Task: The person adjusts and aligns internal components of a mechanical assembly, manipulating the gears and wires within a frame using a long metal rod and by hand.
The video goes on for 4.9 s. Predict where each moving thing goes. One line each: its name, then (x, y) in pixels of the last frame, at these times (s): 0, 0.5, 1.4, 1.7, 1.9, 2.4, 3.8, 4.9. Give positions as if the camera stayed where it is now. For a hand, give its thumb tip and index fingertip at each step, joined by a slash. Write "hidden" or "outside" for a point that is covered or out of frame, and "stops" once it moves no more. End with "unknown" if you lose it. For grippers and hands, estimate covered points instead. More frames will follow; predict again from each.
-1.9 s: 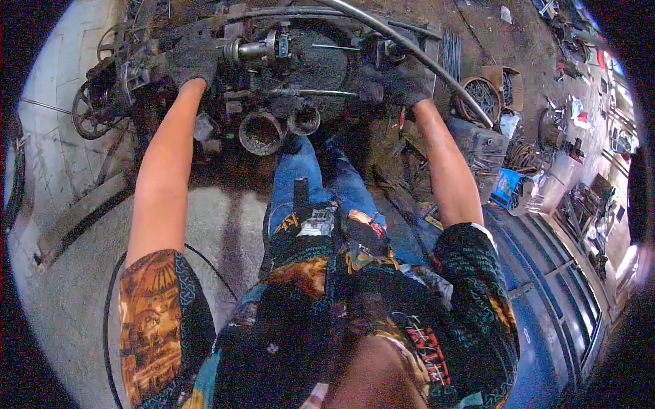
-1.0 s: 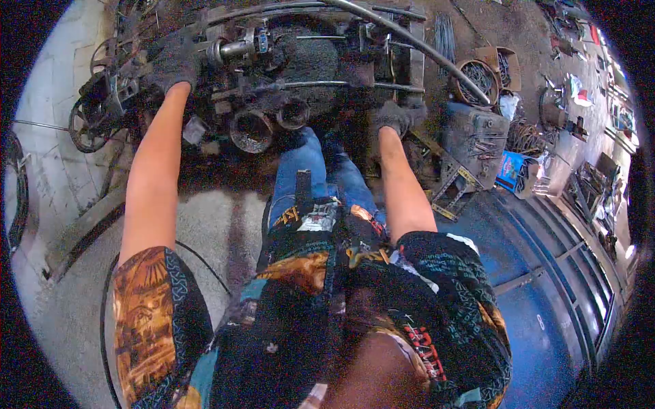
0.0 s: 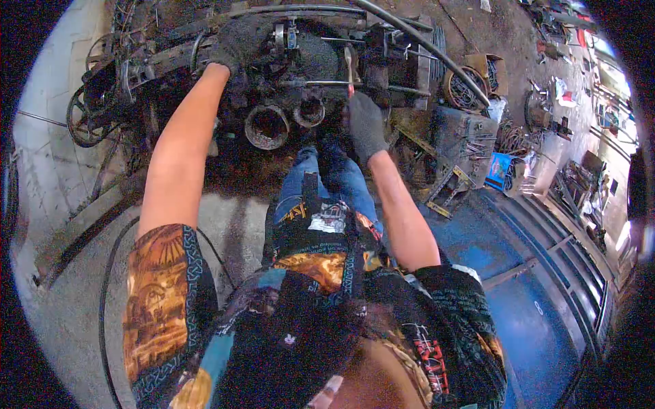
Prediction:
small red-handled brush: (349, 72) (334, 77) (341, 61) (339, 72) (342, 52) (345, 49) (358, 62) (362, 85)
steel spindle with threading head: (286, 38) (291, 36) (291, 37) (295, 37) (293, 39) (293, 40) (301, 40) (302, 45)
left hand: (263, 33)/(267, 23) (261, 34)/(265, 22) (265, 38)/(265, 31) (263, 36)/(262, 30) (259, 39)/(258, 33) (260, 42)/(257, 34) (268, 38)/(272, 24) (267, 43)/(268, 31)
right hand: (346, 101)/(347, 98) (330, 95)/(333, 105) (339, 83)/(338, 95) (336, 94)/(338, 97) (337, 83)/(340, 89) (343, 77)/(344, 82) (353, 83)/(353, 91) (355, 105)/(357, 107)

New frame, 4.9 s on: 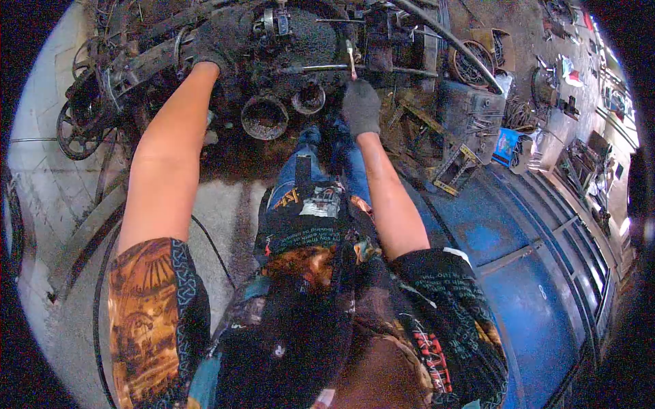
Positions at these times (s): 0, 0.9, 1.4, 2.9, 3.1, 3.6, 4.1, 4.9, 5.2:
small red-handled brush: (351, 60) (326, 41) (321, 43) (343, 55) (351, 46) (346, 35) (326, 30) (412, 86) hidden
right hand: (348, 81)/(350, 83) (326, 61)/(329, 71) (314, 67)/(320, 72) (344, 72)/(344, 82) (350, 67)/(349, 75) (345, 60)/(347, 68) (325, 59)/(329, 62) (408, 83)/(413, 85) (399, 75)/(401, 78)

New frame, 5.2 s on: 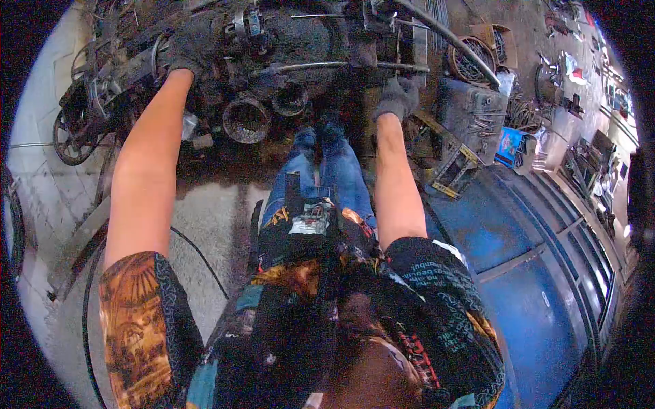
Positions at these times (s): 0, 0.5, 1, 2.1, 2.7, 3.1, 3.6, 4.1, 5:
long metal rod: (397, 53) (389, 61) hidden hidden hidden hidden (374, 71) stops
steel spindle with threading head: (249, 25) (249, 21) (238, 33) (230, 36) (231, 22) stops
sliding vise carriage: (370, 15) (370, 15) (370, 15) (324, 19) (339, 9) outside outside (319, 6) (334, 12)
left hand: (214, 28)/(214, 20) (216, 22)/(217, 12) (194, 41)/(194, 28) (187, 49)/(189, 35) (188, 34)/(179, 17) (155, 104)/(145, 96) (199, 122)/(194, 115) (154, 169)/(161, 155) (157, 34)/(158, 18)
right hand: (390, 77)/(392, 80) (396, 81)/(401, 80) (388, 15)/(388, 5) (308, 20)/(312, 9) (323, 26)/(333, 19) (317, 10)/(331, 4) (291, 1)/outside (288, 13)/(308, 2) outside

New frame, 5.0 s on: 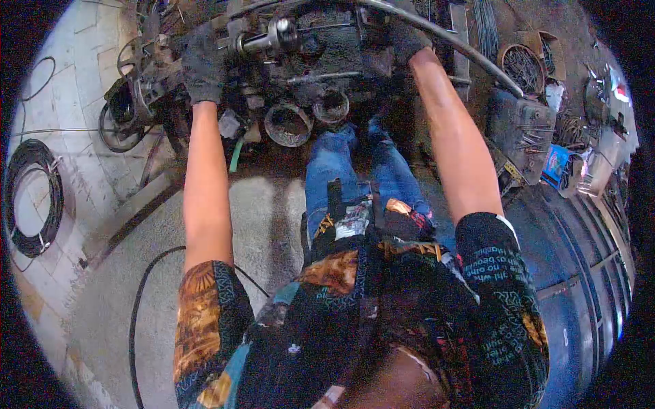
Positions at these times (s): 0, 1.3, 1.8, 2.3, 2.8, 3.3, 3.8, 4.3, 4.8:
long metal rod: (423, 84) (423, 84) (423, 84) (435, 75) (436, 85) (460, 119) (499, 175) (392, 129) (329, 171)
green lever handle: (235, 155) (243, 132) (258, 129) hidden hidden hidden hidden hidden hidden
left hand: (212, 42)/(211, 28) (253, 135)/(250, 138) (256, 140)/(255, 136) (246, 161)/(246, 154) (256, 180)/(257, 173) (223, 164)/(218, 154) (122, 204)/(110, 196) (90, 158)/(88, 148) (116, 122)/(107, 110)
right hand: outside/(373, 5) outside/(365, 9) (431, 63)/(431, 59) (419, 100)/(430, 98) (427, 125)/(426, 120) (456, 151)/(453, 147) (477, 235)/(478, 223) (416, 245)/(416, 221) (337, 288)/(344, 260)

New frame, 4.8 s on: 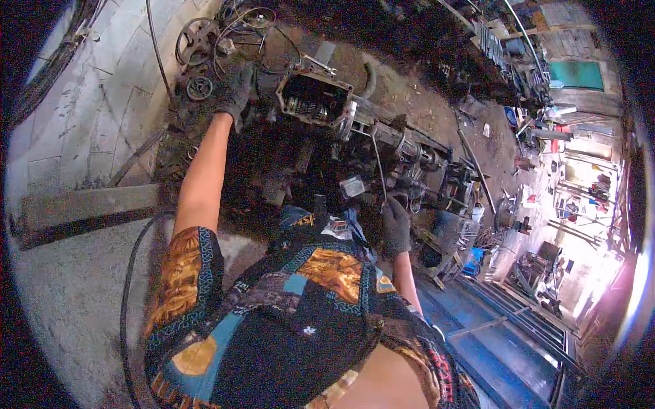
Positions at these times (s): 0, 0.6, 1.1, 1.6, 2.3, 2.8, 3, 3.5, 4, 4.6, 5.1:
long metal rod: (380, 170) hidden hidden hidden (386, 149) (376, 105) (392, 91) (371, 68) (362, 83) (378, 79) (375, 72)
left hand: (249, 77)/(246, 64) (255, 58)/(247, 50) (256, 59)/(248, 52) (249, 70)/(244, 64) (250, 66)/(245, 58) (252, 66)/(248, 61) (253, 67)/(250, 63) (253, 72)/(252, 63) unknown
right hand: (385, 206)/(387, 196) (367, 131)/(367, 116) (372, 132)/(371, 123) (373, 128)/(370, 119) (386, 133)/(380, 123) (415, 89)/(407, 101) (367, 89)/(369, 96) (337, 75)/(342, 73) (323, 95)/(327, 86) (332, 92)/(334, 90) (324, 125)/(321, 113)

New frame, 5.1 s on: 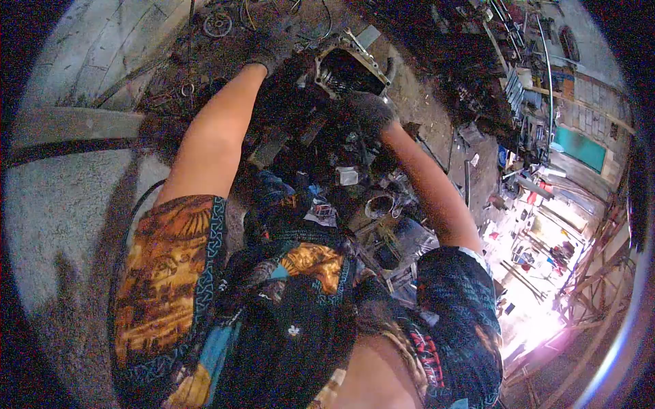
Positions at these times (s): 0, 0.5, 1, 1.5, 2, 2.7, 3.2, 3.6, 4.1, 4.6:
long metal rod: (414, 81) (413, 74) (449, 159) (418, 206) (418, 225) hidden hidden hidden hidden hidden
green lever handle: hidden hidden hidden hidden hidden hidden (314, 174) (310, 183) (330, 189) (372, 209)
right hand: (347, 113)/(347, 100) (373, 74)/(380, 62) (389, 129)/(392, 112) (403, 236)/(402, 233) (409, 238)/(408, 237) (423, 218)/(424, 217) (440, 201)/(444, 196) (445, 188)/(447, 184) (448, 191)/(450, 188) (448, 193)/(448, 191)

